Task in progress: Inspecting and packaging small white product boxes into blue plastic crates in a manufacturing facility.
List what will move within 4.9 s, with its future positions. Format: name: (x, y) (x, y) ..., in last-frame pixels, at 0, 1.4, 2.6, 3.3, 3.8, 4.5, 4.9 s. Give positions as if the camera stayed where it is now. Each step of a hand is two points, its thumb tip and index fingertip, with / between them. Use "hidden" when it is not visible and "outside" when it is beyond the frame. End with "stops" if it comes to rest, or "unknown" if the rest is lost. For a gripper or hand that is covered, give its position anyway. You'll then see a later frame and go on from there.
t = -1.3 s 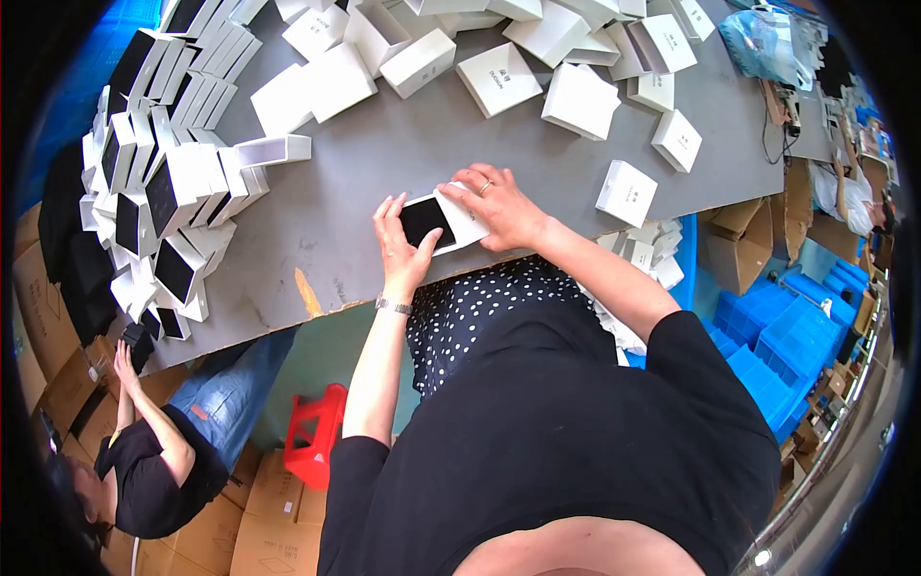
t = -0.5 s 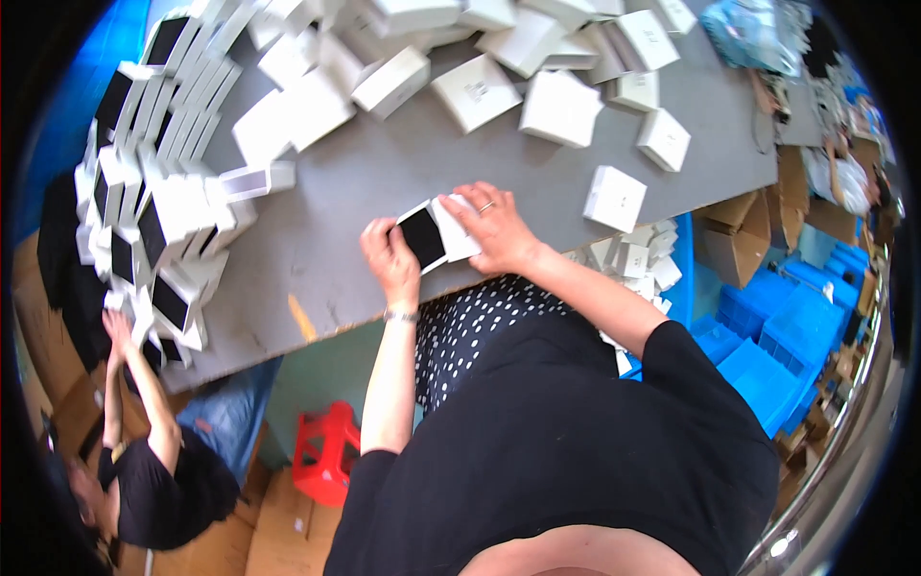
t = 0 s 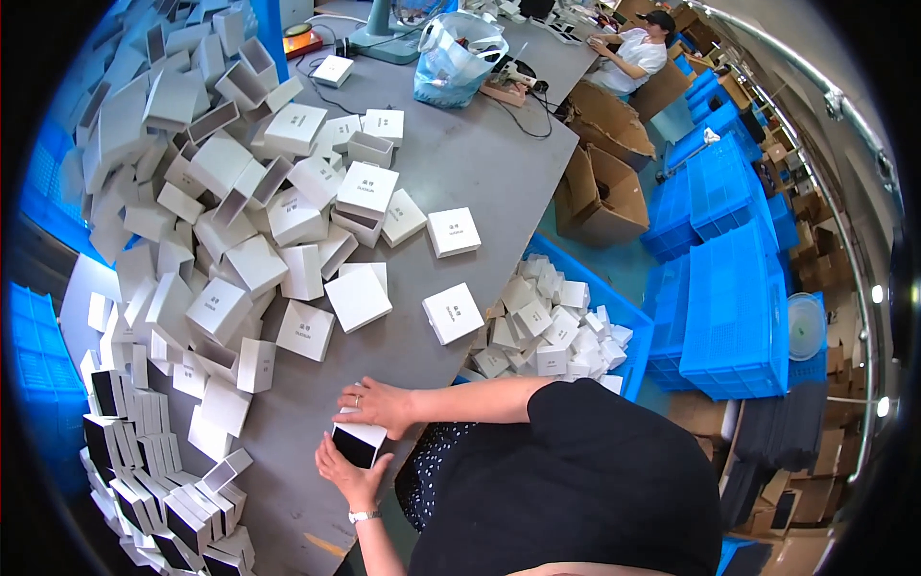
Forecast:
white box tray with black insert: (354, 445) (385, 480) hidden hidden hidden hidden hidden
white box sleeve: (363, 423) (404, 448) (399, 462) hidden hidden hidden hidden
red plastic stool: hidden hidden hidden hidden (359, 504) (362, 492) (430, 472)
left hand: (379, 454)/(329, 434) (403, 483)/(351, 452) (325, 457)/(322, 420) (426, 525)/(415, 539) (455, 538)/(451, 529) (509, 573)/(511, 567) outside
right hand: (386, 436)/(334, 419) (440, 453)/(366, 439) (395, 465)/(364, 427) (475, 454)/(486, 437) (481, 562)/(476, 555) (358, 461)/(356, 459) (470, 468)/(467, 460)

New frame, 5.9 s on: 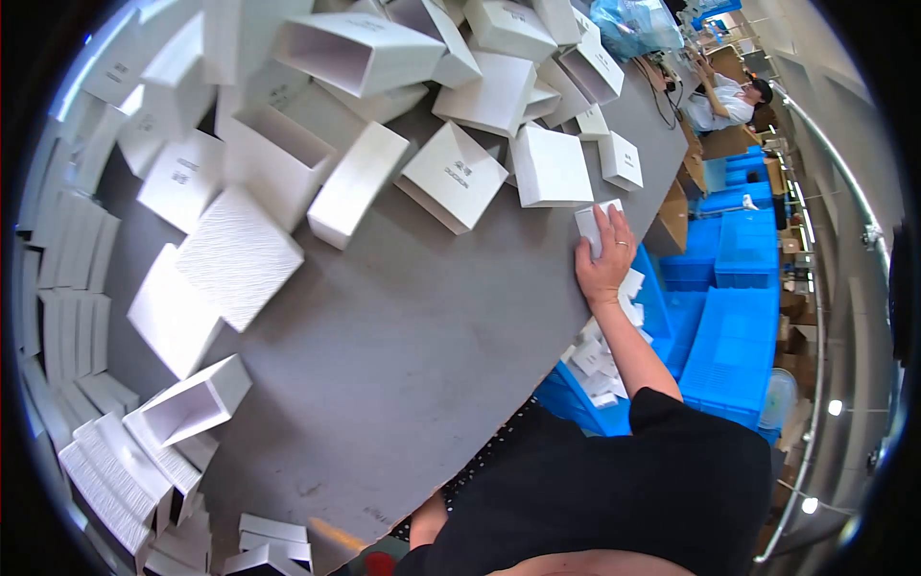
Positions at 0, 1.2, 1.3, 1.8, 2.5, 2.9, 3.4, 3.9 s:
white box sleeve: (620, 160) (583, 203) (580, 219) (516, 378) (496, 385) (490, 399) hidden hidden
white box tray with black insert: (266, 562) (266, 562) (246, 554) (412, 404) (426, 401) (445, 418) hidden hidden
white box tray with black insert: (294, 554) (294, 554) (294, 554) (294, 554) (294, 554) (294, 554) (259, 544) (415, 415)
white box sleeve: (551, 166) (551, 166) (551, 166) (551, 166) (551, 166) (551, 166) (551, 166) (522, 327)
left hand: outside (376, 548)/(343, 558) (275, 545)/(227, 573) (457, 419)/(364, 431) (452, 409)/(385, 383) (502, 421)/(383, 368) (285, 519)/(232, 549) (427, 430)/(380, 430)
right hand: (582, 241)/(593, 207) (579, 211)/(598, 168) (569, 222)/(585, 184) (502, 367)/(489, 353) (491, 376)/(469, 372) (491, 392)/(464, 392) (581, 221)/(584, 178) (518, 306)/(491, 268)

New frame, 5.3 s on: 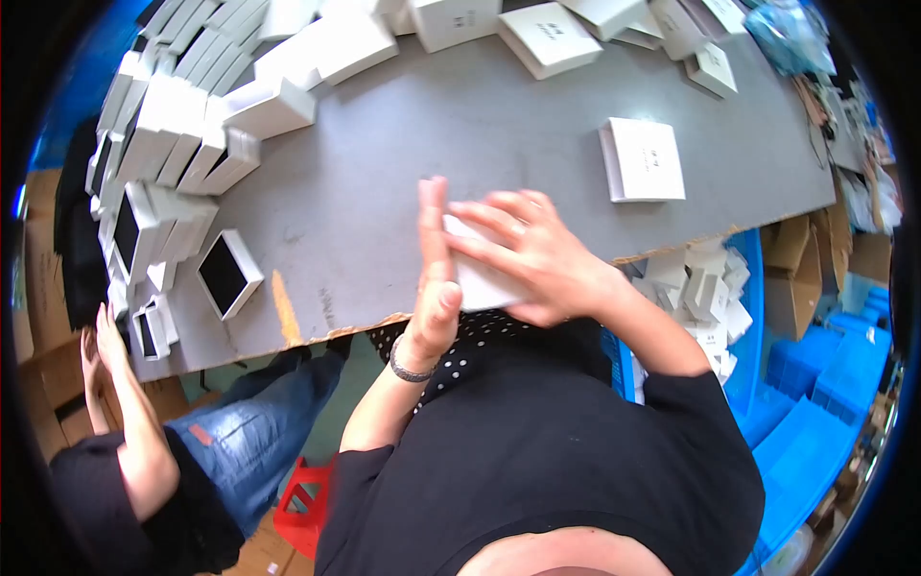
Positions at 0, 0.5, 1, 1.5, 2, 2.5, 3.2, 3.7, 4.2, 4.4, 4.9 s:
white box tray with black insert: (229, 274) (315, 234) (430, 242) hidden hidden hidden hidden hidden hidden hidden hidden
white box sleeve: (642, 160) (585, 164) (487, 217) (607, 204) (743, 206) stops
white box tray with black insert: (132, 230) (132, 230) (132, 230) (132, 230) (316, 215) (408, 220) (421, 225) (401, 227) hidden hidden hidden
white box sleeve: (550, 39) (550, 39) (550, 39) (550, 39) (552, 63) (496, 214) (489, 215) (468, 219) (658, 227) (686, 235) (686, 235)
white box tray with black insert: hidden (147, 124) (147, 124) (147, 124) (147, 124) (147, 124) (147, 124) (147, 124) (147, 124) (149, 116) (381, 243)
white box sleeve: (455, 20) (455, 20) (455, 20) (455, 20) (455, 20) (455, 20) (455, 20) (455, 20) (455, 20) (455, 20) (524, 156)
left hand: (453, 298)/(426, 184) (344, 266)/(303, 214) (445, 275)/(437, 208) (252, 223)/(177, 222) (364, 246)/(308, 226) (452, 278)/(395, 223) (450, 259)/(413, 218) (445, 261)/(374, 180) (209, 150)/(147, 138) (180, 122)/(143, 127) (401, 281)/(371, 259)
right hand: (522, 302)/(456, 246) (606, 209)/(591, 123) (508, 244)/(457, 172) (609, 245)/(601, 168) (521, 109)/(528, 45) (510, 250)/(476, 173) (505, 248)/(457, 179) (493, 247)/(440, 177) (636, 234)/(635, 166) (504, 80)/(503, 19) (543, 157)/(572, 126)

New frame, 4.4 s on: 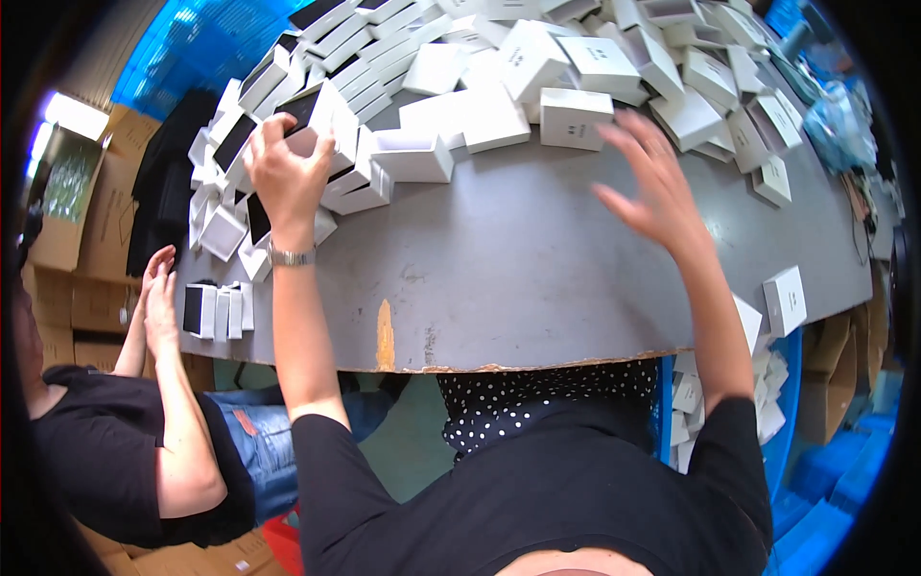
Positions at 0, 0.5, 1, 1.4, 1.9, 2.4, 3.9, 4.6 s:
white box tray with black insert: (309, 118) (494, 298) (517, 290) (534, 302) (546, 294) (573, 318) hidden hidden
white box sleeve: (576, 118) (616, 248) (611, 289) (601, 285) (594, 294) (563, 294) hidden hidden
white box tray with black insert: hidden (322, 129) (322, 129) (322, 129) (322, 129) (322, 129) (322, 129) (521, 269)
white box sleeve: (532, 60) (532, 60) (532, 60) (532, 60) (532, 60) (532, 60) (585, 175) (650, 271)
left hand: (328, 136)/(290, 126) (492, 336)/(475, 310) (518, 352)/(490, 292) (542, 347)/(511, 279) (543, 334)/(519, 257) (544, 319)/(492, 222) (399, 216)/(356, 186) (500, 308)/(501, 268)
right hand: (608, 181)/(615, 129) (629, 250)/(653, 226) (611, 330)/(622, 247) (594, 319)/(604, 242) (589, 328)/(590, 251) (561, 322)/(555, 257) (583, 230)/(595, 168) (641, 317)/(642, 268)

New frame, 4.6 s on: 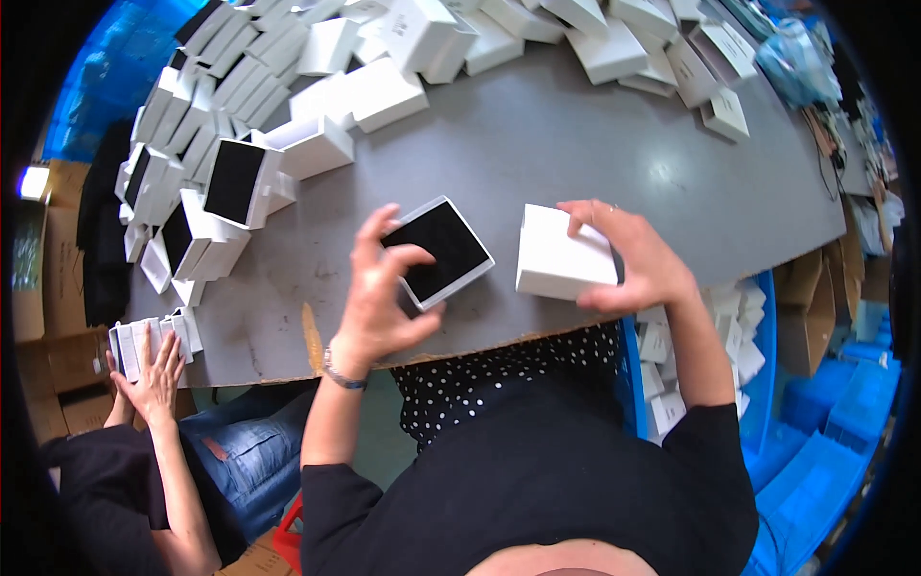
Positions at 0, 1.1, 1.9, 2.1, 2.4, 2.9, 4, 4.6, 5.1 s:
white box tray with black insert: (436, 252) (459, 274) hidden hidden hidden hidden hidden hidden hidden
white box sleeve: (566, 253) (522, 261) (719, 280) stops
white box tray with black insert: hidden (185, 219) (190, 199) (228, 268) (447, 283) (448, 290) (477, 281) (474, 282) (479, 267)
white box sleeve: (419, 29) hidden (428, 20) (433, 19) (583, 139) (555, 252) (543, 288) (539, 284) (542, 266)
left hand: (424, 296)/(415, 253) (465, 318)/(451, 259) (228, 209)/(171, 209) (296, 274)/(228, 256) (449, 324)/(432, 261) (454, 326)/(419, 253) (508, 326)/(458, 227) (493, 339)/(455, 227) (497, 316)/(461, 214)
right hand: (585, 285)/(580, 229) (541, 293)/(512, 247) (438, 61)/(465, 8) (456, 37)/(482, 8) (603, 159)/(628, 141) (573, 288)/(568, 217) (550, 327)/(529, 300) (552, 324)/(528, 301) (550, 305)/(531, 280)

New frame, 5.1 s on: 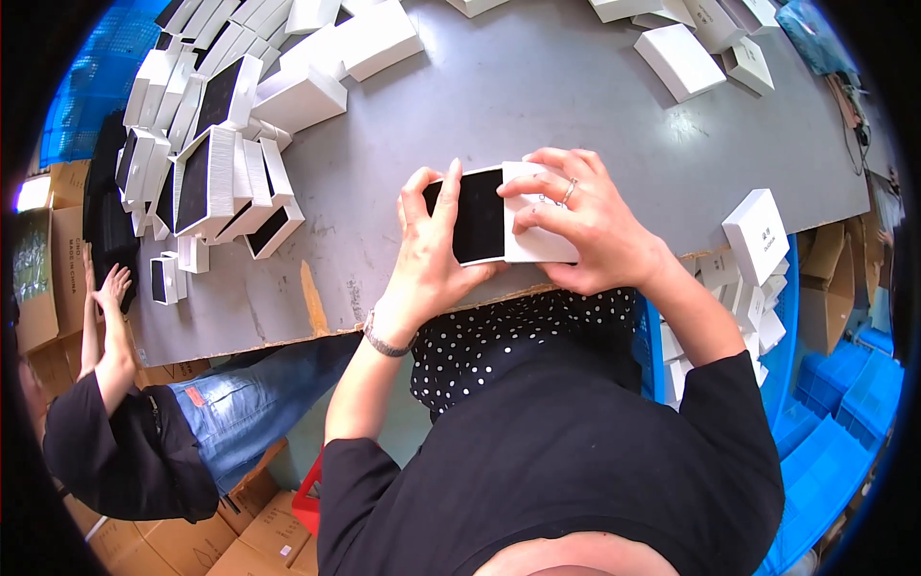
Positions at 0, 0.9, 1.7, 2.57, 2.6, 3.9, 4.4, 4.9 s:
white box tray with black insert: (472, 216) (477, 229) (481, 250) hidden hidden hidden hidden hidden
white box sleeve: (541, 212) (546, 218) (546, 238) (737, 199) (737, 199) (737, 199) (737, 199) hidden
white box tray with black insert: (202, 180) (202, 180) (202, 180) (189, 184) (195, 189) (473, 232) hidden hidden
white box sleeve: (679, 62) (679, 62) (679, 62) (680, 53) (680, 56) (541, 210) (550, 188) (755, 246)
white box tray with black insert: hidden hidden hidden hidden hidden (211, 190) (211, 190) (381, 195)
left hand: (496, 270)/(450, 160) (457, 200)/(444, 148) (478, 200)/(483, 173) (237, 197)/(179, 191) (251, 204)/(184, 196) (480, 279)/(448, 187) (408, 195)/(330, 140) (400, 242)/(362, 184)
right hand: (553, 255)/(528, 227) (560, 260)/(537, 229) (568, 278)/(546, 253) (664, 89)/(700, 54) (661, 89)/(691, 52) (569, 241)/(522, 168) (582, 236)/(563, 162) (402, 73)/(369, 18)

